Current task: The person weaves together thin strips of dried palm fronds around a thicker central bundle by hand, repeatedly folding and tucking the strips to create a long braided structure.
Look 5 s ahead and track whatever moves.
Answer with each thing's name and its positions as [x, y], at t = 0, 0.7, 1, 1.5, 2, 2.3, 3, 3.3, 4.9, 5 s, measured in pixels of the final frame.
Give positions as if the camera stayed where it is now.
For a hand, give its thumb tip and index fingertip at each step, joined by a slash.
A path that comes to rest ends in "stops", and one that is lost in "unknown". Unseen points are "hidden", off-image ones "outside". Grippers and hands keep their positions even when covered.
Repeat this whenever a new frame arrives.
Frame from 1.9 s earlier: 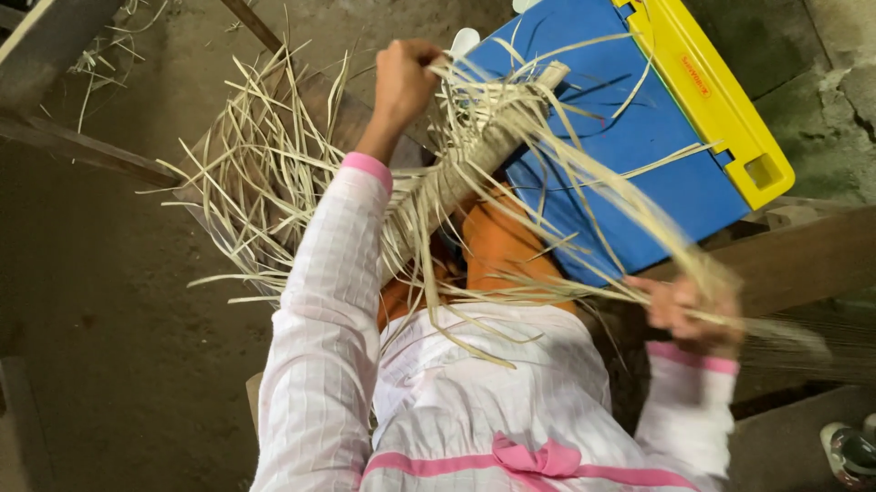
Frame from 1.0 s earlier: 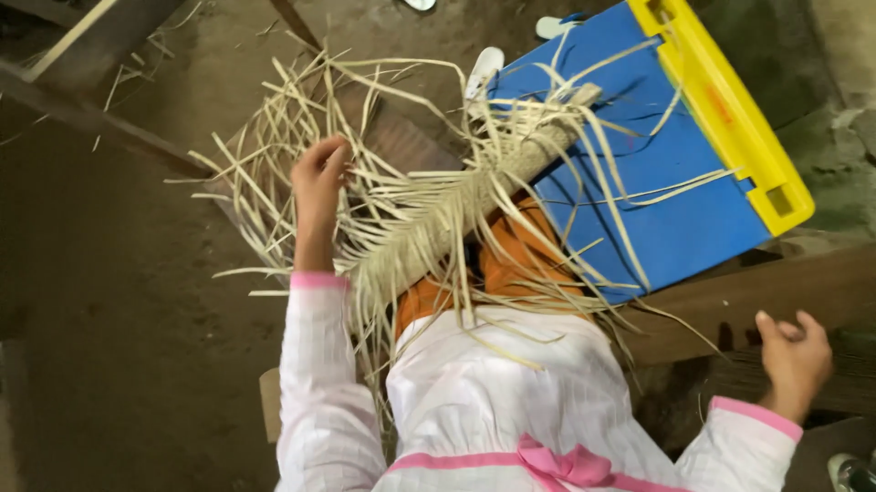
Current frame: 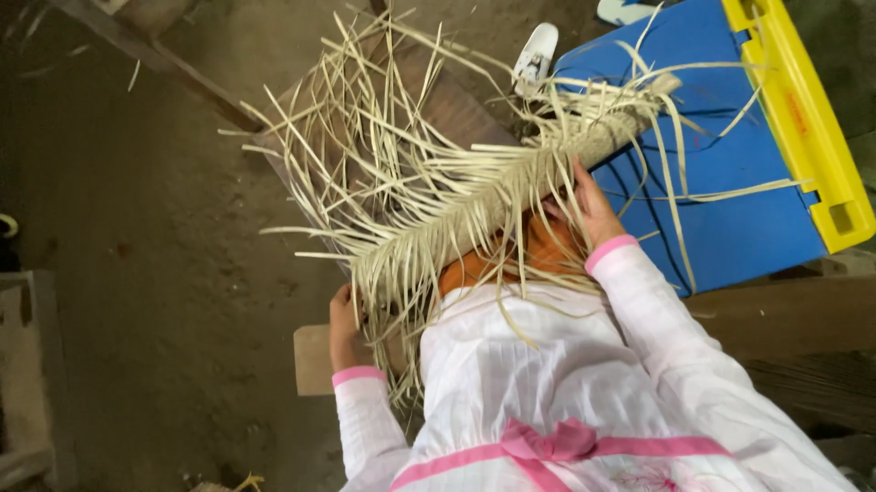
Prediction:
long braided palm-frond bundle with loose strips: [501, 189] [501, 192] [489, 194] [495, 196] [485, 207] [480, 217] [481, 159] [492, 150] stops
left hand: [361, 289]/[372, 290] [365, 284]/[358, 281] [368, 287]/[365, 286] [340, 293]/[335, 301] [321, 303]/[313, 304] [315, 320]/[303, 314] [412, 266]/[422, 263] [434, 236]/[442, 229] [330, 260]/[319, 234] [294, 251]/[281, 239]
right hand: [576, 158]/[555, 167] [561, 146]/[541, 156] [548, 154]/[536, 160] [574, 166]/[557, 158] [562, 171]/[547, 162] [562, 173]/[550, 173] [583, 102]/[567, 100] [609, 101]/[586, 103] [599, 97]/[576, 95] [607, 105]/[581, 103]

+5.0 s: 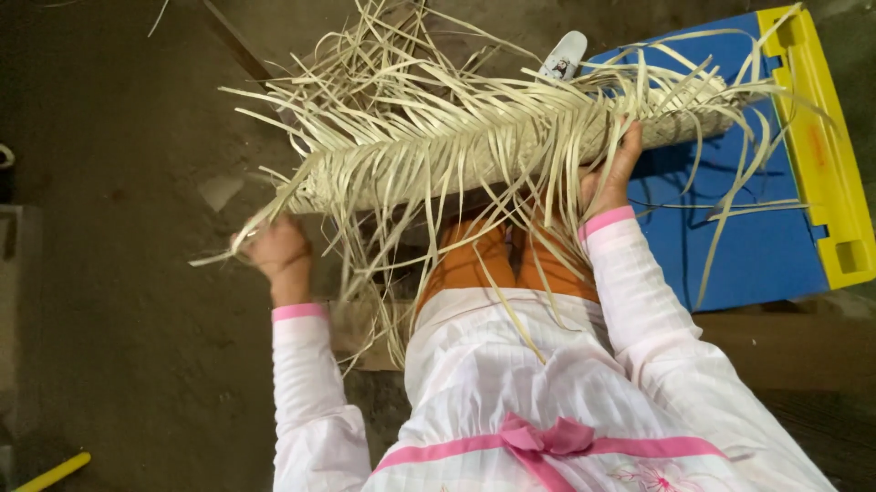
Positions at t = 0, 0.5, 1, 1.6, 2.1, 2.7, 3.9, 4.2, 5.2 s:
long braided palm-frond bundle with loose strips: [506, 148] [497, 207] [506, 211] [499, 219] [503, 213] [505, 207] [519, 193] stops
left hand: [297, 225]/[285, 211] [295, 250]/[300, 248] [324, 274]/[327, 270] [327, 279]/[313, 261] [331, 279]/[314, 258] [284, 323]/[294, 310] [577, 173]/[573, 177] [577, 176]/[569, 173] [581, 169]/[574, 165]
right hand: [635, 116]/[607, 113] [592, 174]/[577, 167] [589, 183]/[574, 175] [601, 182]/[569, 182] [593, 190]/[561, 188] [612, 209]/[585, 215] [577, 212]/[585, 197] [602, 188]/[600, 182] [619, 175]/[612, 169]

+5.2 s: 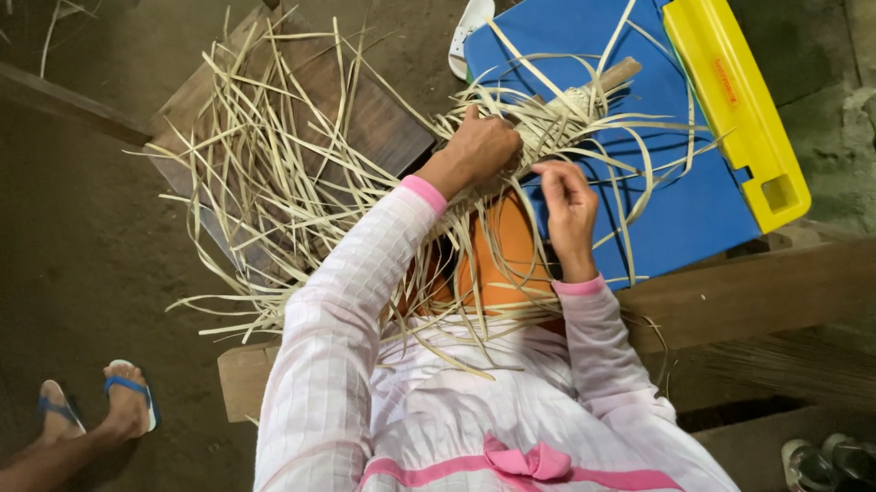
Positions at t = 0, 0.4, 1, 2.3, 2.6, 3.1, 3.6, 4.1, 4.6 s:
long braided palm-frond bundle with loose strips: [457, 201] [461, 194] [465, 193] [443, 211] [441, 210] [442, 211] [440, 210] [447, 205] [447, 201]
left hand: [513, 162]/[506, 159] [506, 147]/[500, 148] [498, 157]/[496, 147] [518, 187]/[512, 180] [519, 186]/[514, 180] [317, 225]/[322, 219] [431, 183]/[424, 187] [512, 154]/[494, 161] [584, 54]/[568, 18]
right hand: [540, 173]/[533, 166] [498, 199]/[498, 190] [503, 197]/[498, 188] [509, 188]/[509, 180] [506, 196]/[514, 185] [511, 190]/[510, 188] [512, 181]/[509, 180] [506, 182]/[503, 175] [498, 185]/[496, 174]

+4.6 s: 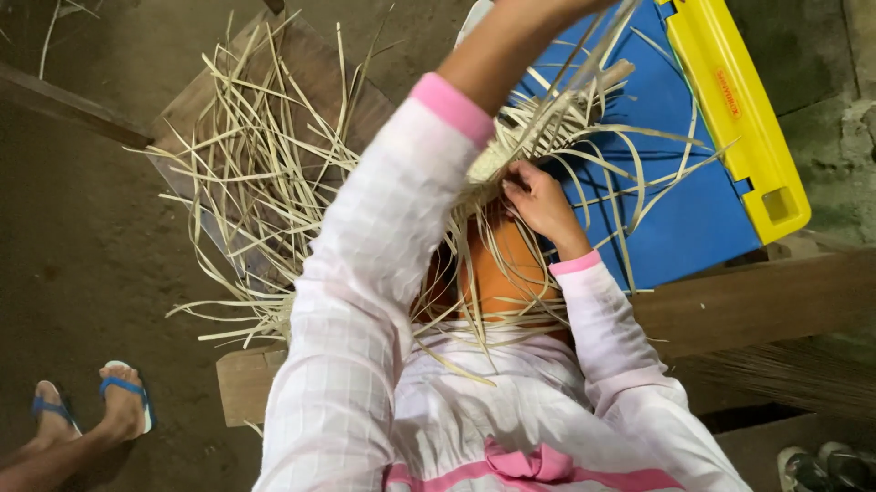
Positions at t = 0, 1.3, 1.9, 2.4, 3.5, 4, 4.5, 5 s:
left hand: [592, 56]/[576, 19] [469, 178]/[472, 182] [471, 178]/[468, 184] [476, 171]/[470, 180] [480, 182]/[476, 187] [479, 178]/[478, 187] stops
right hand: [501, 186]/[499, 175] [479, 168]/[480, 158] [487, 193]/[475, 194] [508, 181]/[505, 177] [521, 148]/[525, 144] [493, 163]/[494, 158] [484, 201]/[492, 192] [494, 195]/[490, 201]

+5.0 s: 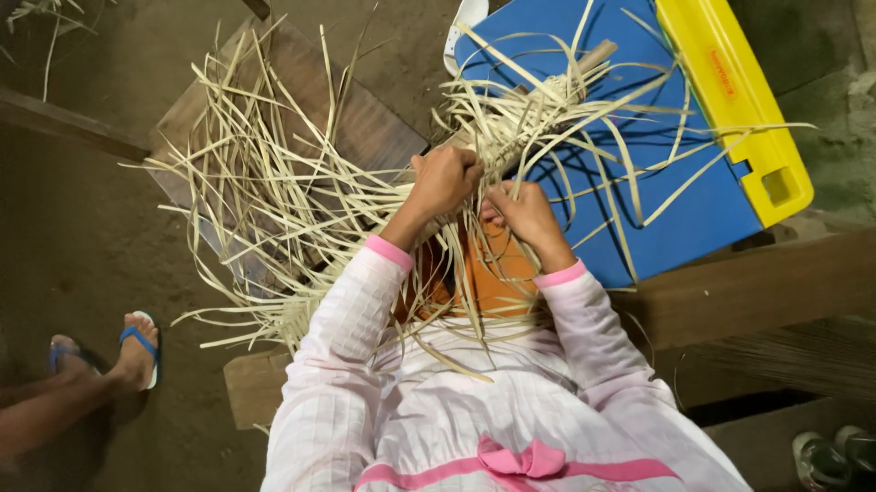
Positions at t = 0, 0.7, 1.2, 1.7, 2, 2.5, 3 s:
right hand: [489, 190]/[486, 196] [484, 190]/[483, 188] [498, 160]/[497, 167] [494, 154]/[492, 171] [491, 158]/[495, 155] [491, 198]/[491, 188] [491, 188]/[489, 189]

